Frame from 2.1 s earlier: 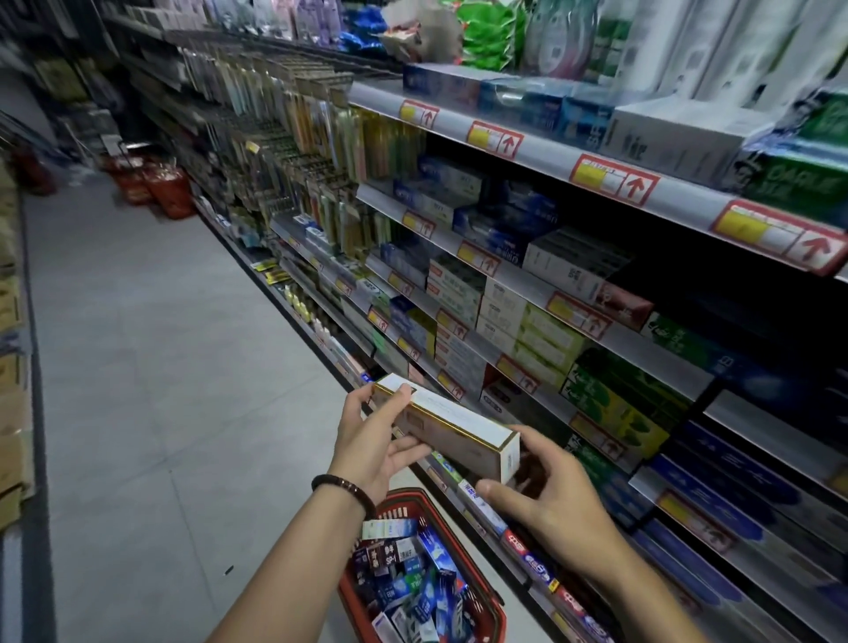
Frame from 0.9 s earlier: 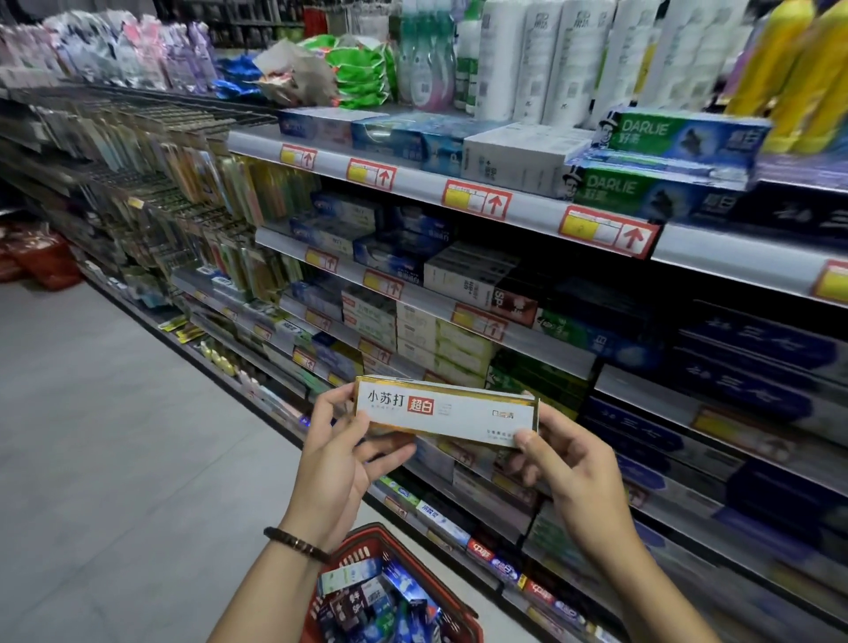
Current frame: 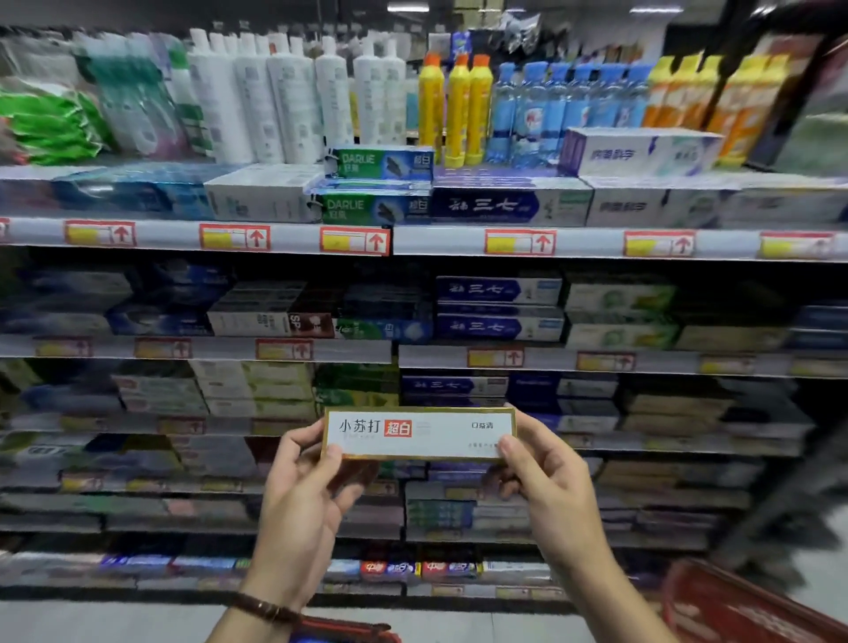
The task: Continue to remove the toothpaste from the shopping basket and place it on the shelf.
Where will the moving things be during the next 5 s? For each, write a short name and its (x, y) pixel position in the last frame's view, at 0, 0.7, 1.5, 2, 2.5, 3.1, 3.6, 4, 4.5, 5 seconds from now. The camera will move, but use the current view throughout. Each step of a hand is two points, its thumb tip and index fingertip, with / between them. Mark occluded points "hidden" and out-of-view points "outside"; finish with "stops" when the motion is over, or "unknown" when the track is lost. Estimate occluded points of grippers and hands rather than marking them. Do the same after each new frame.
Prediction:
white and gold toothpaste box: (419, 434) (597, 433) outside outside outside outside outside outside (835, 198) (832, 200)
left hand: (331, 452)/(336, 431) (485, 433)/(489, 410) (747, 336)/(740, 322) (765, 276)/(769, 258) (764, 262)/(756, 220) (805, 221)/(789, 171) (808, 225)/(795, 166) (778, 237)/(768, 179) (750, 251)/(753, 193) (752, 254)/(747, 197)
right hand: (504, 443)/(499, 412) (692, 456)/(693, 423) outside outside outside outside outside outside outside outside

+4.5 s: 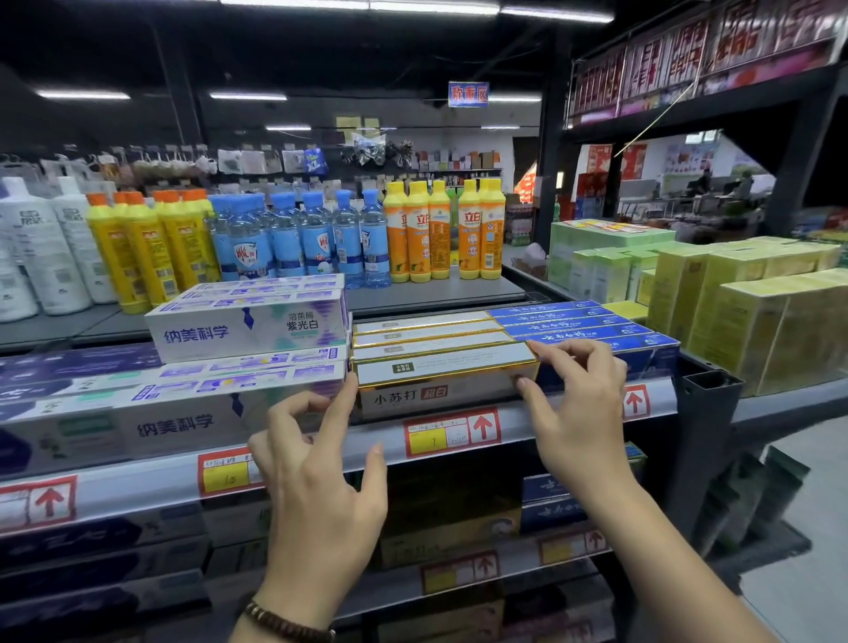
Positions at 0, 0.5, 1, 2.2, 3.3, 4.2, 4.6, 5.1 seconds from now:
white and gold toothpaste box: (447, 379) (444, 382) (444, 382) (453, 381) (439, 396) hidden hidden hidden
left hand: (379, 453)/(352, 380) (383, 457)/(350, 384) (388, 436)/(379, 374) (396, 427)/(397, 382) (280, 582)/(271, 545) outside outside unknown
right hand: (524, 381)/(535, 344) (523, 384)/(535, 348) (517, 386)/(533, 350) (516, 397)/(525, 370) (380, 533)/(382, 524) outside outside outside

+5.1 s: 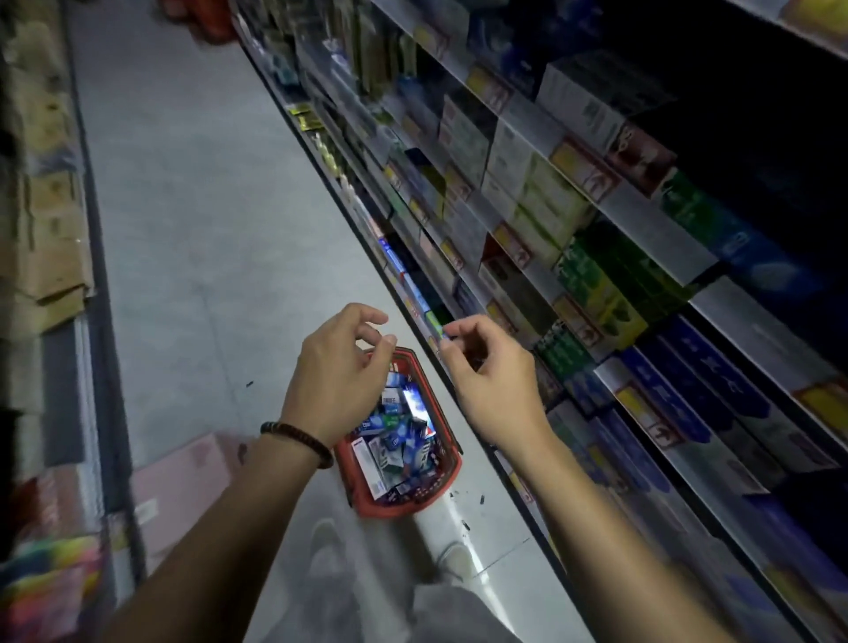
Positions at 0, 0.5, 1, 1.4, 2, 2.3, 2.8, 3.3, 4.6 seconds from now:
dark blue toothpaste box: (415, 448) (415, 448) (415, 448) (415, 448) (412, 442) (412, 445) (416, 448) (420, 428) (382, 311)
left hand: (389, 332)/(386, 319) (310, 334)/(311, 327) (358, 375)/(360, 367) (378, 406)/(378, 396) (383, 435)/(382, 425) (382, 446)/(381, 434) (381, 440)/(381, 431) (378, 429)/(379, 419) (374, 317)/(379, 307)
right hand: (447, 339)/(447, 336) (390, 346)/(391, 344) (404, 367)/(405, 364) (412, 395)/(413, 394) (411, 424)/(420, 410) (409, 427)/(419, 415) (417, 432)/(426, 423) (430, 403)/(438, 399) (398, 230)/(394, 231)

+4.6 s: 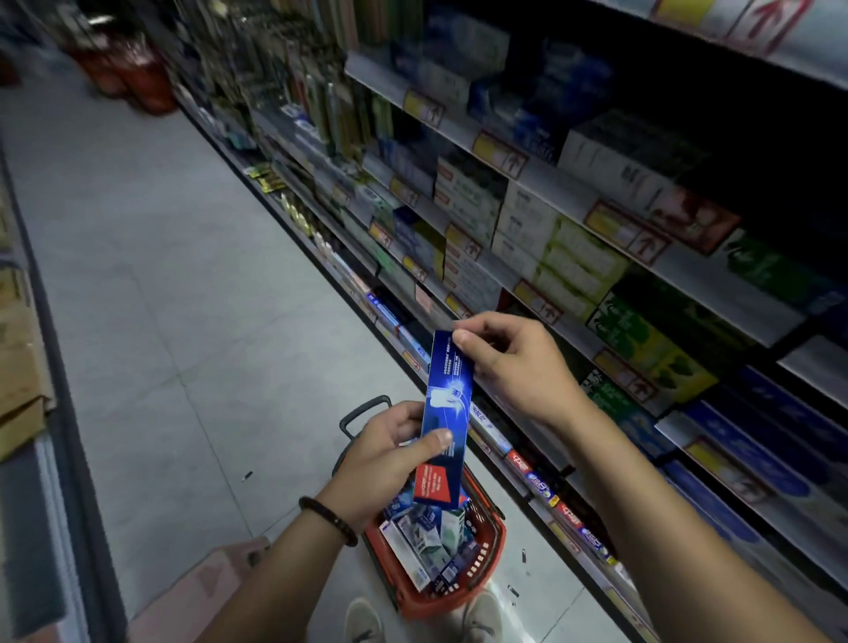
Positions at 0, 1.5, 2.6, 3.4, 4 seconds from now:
dark blue toothpaste box: (445, 418) (366, 313) (425, 162) (328, 83) (377, 112)
left hand: (448, 435)/(442, 414) (365, 319)/(361, 304) (450, 209)/(457, 199) (369, 162)/(339, 120) (386, 143)/(355, 98)
right hand: (459, 332)/(452, 332) (450, 376)/(453, 339) (503, 246)/(518, 216) (352, 110)/(382, 104) (469, 176)/(502, 158)

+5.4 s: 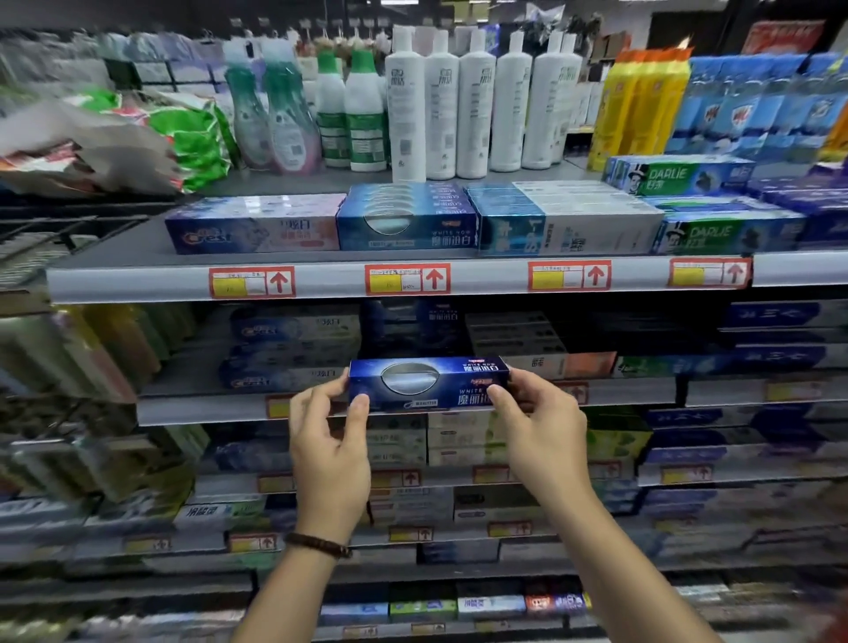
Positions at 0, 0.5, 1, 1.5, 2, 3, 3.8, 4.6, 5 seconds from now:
dark blue toothpaste box: (428, 383) (432, 346) (422, 324) stops
left hand: (358, 396)/(352, 377) (379, 363)/(364, 347) (369, 342)/(357, 353) (373, 341)/(361, 348) (380, 347)/(375, 360) (376, 351)/(382, 309) (378, 361)/(379, 333) (401, 354)/(382, 373) (453, 376)/(443, 360)
right hand: (496, 383)/(495, 370) (490, 341)/(500, 322) (488, 338)/(495, 343) (476, 337)/(470, 327) (476, 336)/(470, 323) (468, 345)/(456, 301) (471, 350)/(465, 317) (462, 351)/(471, 362) (496, 379)/(500, 365)

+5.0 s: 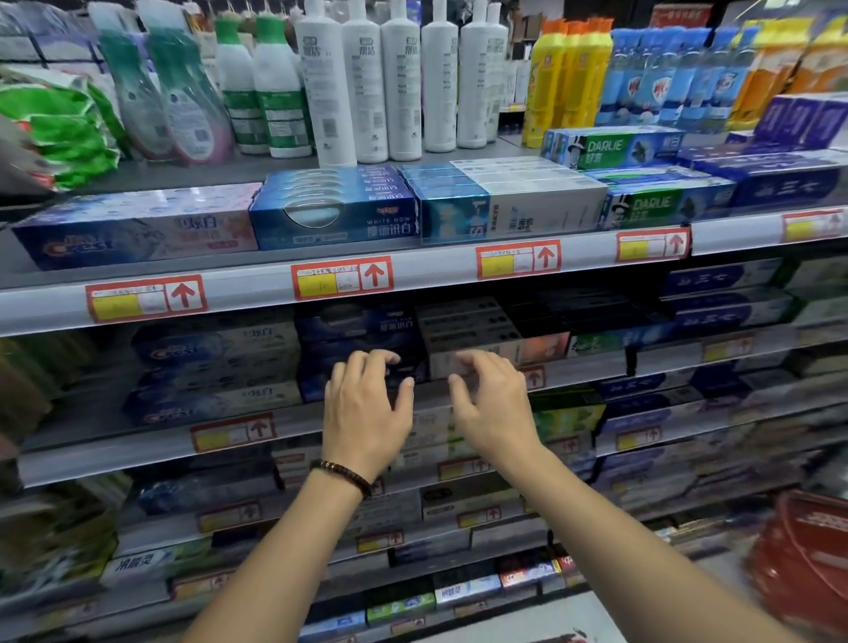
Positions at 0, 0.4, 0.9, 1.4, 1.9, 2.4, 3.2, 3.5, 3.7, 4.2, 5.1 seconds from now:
left hand: (408, 380)/(395, 363) (481, 429)/(473, 417) (499, 521)/(492, 511) (516, 635)/(511, 625) outside outside outside outside outside outside (614, 583)/(616, 575)
right hand: (454, 377)/(456, 361) (510, 429)/(511, 414) (546, 543)/(547, 529) outside outside outside outside outside outside outside outside

